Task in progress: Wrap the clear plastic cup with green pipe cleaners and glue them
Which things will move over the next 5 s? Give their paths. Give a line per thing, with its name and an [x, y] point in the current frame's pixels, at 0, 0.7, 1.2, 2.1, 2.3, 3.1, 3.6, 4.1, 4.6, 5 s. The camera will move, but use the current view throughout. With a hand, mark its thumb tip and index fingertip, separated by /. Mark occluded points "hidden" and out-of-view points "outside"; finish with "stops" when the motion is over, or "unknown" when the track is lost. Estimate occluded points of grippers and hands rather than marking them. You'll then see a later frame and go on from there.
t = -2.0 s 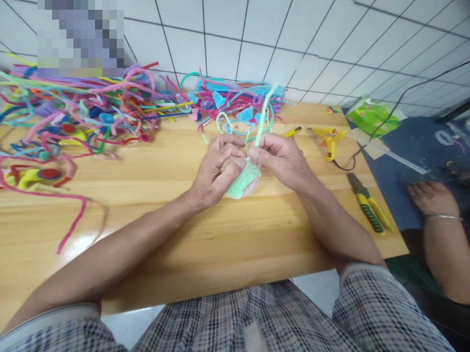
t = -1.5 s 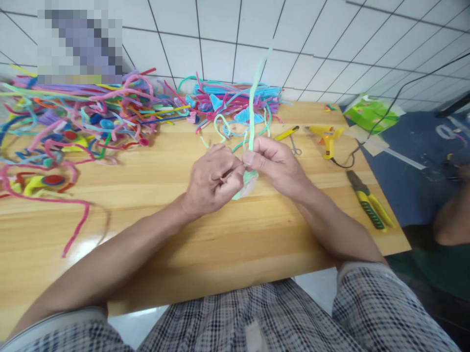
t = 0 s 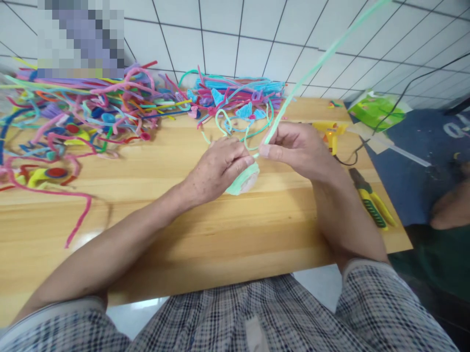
clear plastic cup wrapped in green and pink pipe cleaners: [244, 179] [244, 179] [244, 179] [244, 179] [244, 179] [242, 176] [240, 174] [236, 169] stops
long light green pipe cleaner: [308, 76] [344, 84] [322, 78] [278, 118] [270, 130] [270, 130] [270, 130] [272, 128] [266, 131] [261, 134]
left hand: [256, 158]/[242, 170] [257, 157]/[239, 171] [249, 145]/[236, 163] [205, 164]/[206, 148] [213, 189]/[217, 155] unknown
right hand: [251, 156]/[269, 153] [253, 129]/[266, 143] [260, 126]/[261, 135] [267, 132]/[269, 146] [280, 142]/[279, 155] [283, 141]/[288, 161] [266, 152]/[276, 163] [269, 150]/[276, 152] [266, 152]/[274, 145] [259, 158]/[266, 149]

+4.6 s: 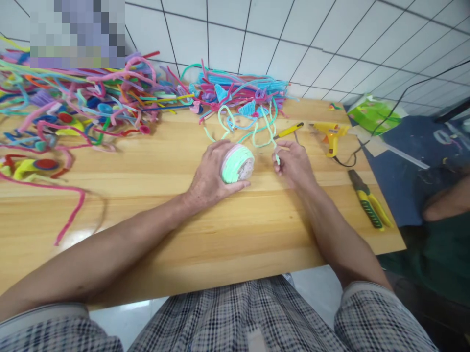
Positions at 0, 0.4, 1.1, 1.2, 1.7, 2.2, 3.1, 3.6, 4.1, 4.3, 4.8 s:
long light green pipe cleaner: [270, 130] [268, 132] [278, 94] [278, 92] [287, 88] [302, 82] [316, 95] [315, 95] [303, 125] [290, 133] [320, 122]
left hand: [246, 185]/[238, 147] [247, 184]/[239, 146] [251, 187]/[239, 144] [251, 187]/[239, 144] [244, 182]/[241, 145] [241, 178]/[240, 144] [241, 175]/[240, 145] [237, 173]/[239, 146] [240, 173]/[240, 145] [240, 172]/[241, 144] [240, 177]/[237, 144]
right hand: [270, 152]/[278, 145] [266, 156]/[271, 148] [250, 148]/[255, 124] [250, 148]/[254, 124] [250, 151]/[254, 129] [247, 152]/[254, 134] [240, 160]/[246, 145] [240, 160]/[244, 147] [239, 163]/[246, 149] [237, 162]/[245, 151] [241, 160]/[247, 150]

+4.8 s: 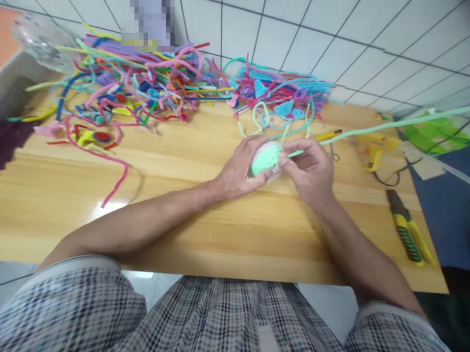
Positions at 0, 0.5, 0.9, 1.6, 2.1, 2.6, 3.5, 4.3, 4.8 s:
long light green pipe cleaner: [378, 128] [342, 135] [382, 125] [388, 129] [369, 123] [302, 155] [291, 129] [289, 117] [299, 122]
right hand: [273, 158]/[281, 149] [272, 160]/[281, 151] [275, 159]/[279, 152] [274, 158]/[278, 153] [282, 159]/[287, 157] [282, 159]/[284, 161] [282, 153]/[280, 156] [274, 159]/[274, 154] [270, 161]/[276, 146]

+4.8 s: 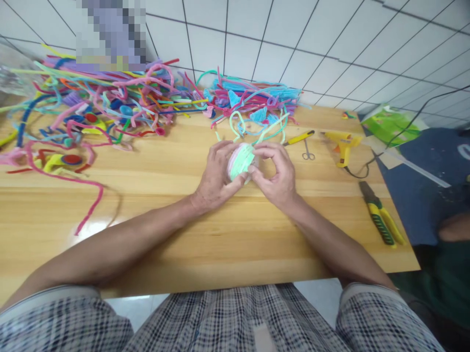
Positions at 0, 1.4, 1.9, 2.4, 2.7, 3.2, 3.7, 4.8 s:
long light green pipe cleaner: [269, 129] [266, 133] [265, 132] [266, 131] [265, 135] [278, 132] [275, 134] [263, 116]
left hand: [247, 175]/[242, 145] [247, 180]/[239, 146] [247, 180]/[238, 147] [248, 178]/[239, 149] [247, 177]/[237, 148] [248, 180]/[238, 150] [240, 172]/[238, 149] [237, 164]/[227, 142]
right hand: [248, 167]/[250, 153] [247, 167]/[248, 157] [249, 166]/[249, 159] [251, 166]/[250, 159] [254, 159]/[253, 156] [253, 160]/[255, 158] [251, 161]/[254, 159] [241, 170]/[247, 154]

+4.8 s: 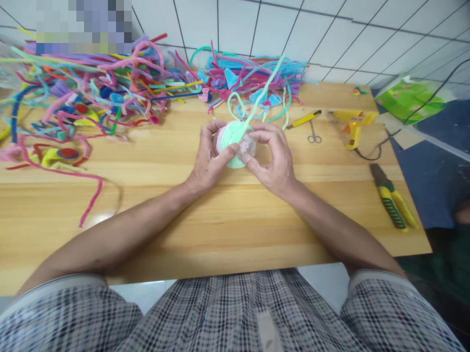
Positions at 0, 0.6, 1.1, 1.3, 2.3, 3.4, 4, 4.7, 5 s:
long light green pipe cleaner: [263, 94] [273, 104] [275, 97] [280, 103] [270, 103] [269, 107] [262, 106] [260, 111] [261, 112]
left hand: [236, 150]/[225, 127] [243, 155]/[231, 131] [245, 158]/[233, 130] [247, 159]/[234, 131] [241, 160]/[234, 130] [238, 155]/[233, 131] [236, 154]/[233, 129] [239, 156]/[234, 125] [241, 157]/[236, 126]
right hand: [241, 157]/[247, 139] [240, 162]/[250, 142] [237, 166]/[251, 137] [238, 166]/[249, 136] [241, 165]/[246, 137] [240, 166]/[245, 137] [241, 164]/[245, 136] [240, 160]/[244, 130] [239, 161]/[245, 131]

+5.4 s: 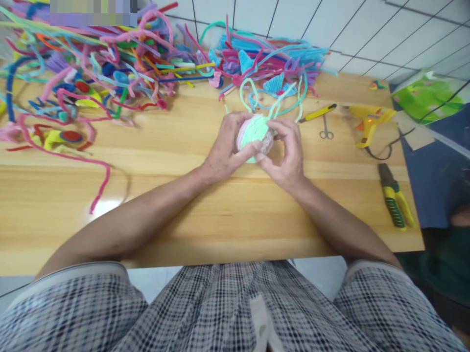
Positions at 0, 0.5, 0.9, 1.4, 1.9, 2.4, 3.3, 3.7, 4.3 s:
long light green pipe cleaner: [279, 101] [285, 96] [290, 99] [292, 91] [303, 85] [312, 93] [311, 96] [314, 94] [312, 90]
left hand: [257, 152]/[253, 118] [250, 149]/[255, 120] [251, 152]/[250, 119] [255, 155]/[253, 121] [253, 155]/[251, 122] [252, 154]/[248, 119] [247, 151]/[251, 120] [252, 151]/[249, 121] [253, 153]/[252, 120]
right hand: [255, 158]/[265, 125] [250, 160]/[263, 128] [253, 158]/[264, 129] [253, 159]/[264, 129] [253, 161]/[269, 125] [254, 159]/[265, 126] [253, 161]/[261, 127] [252, 161]/[258, 129] [251, 163]/[251, 134]

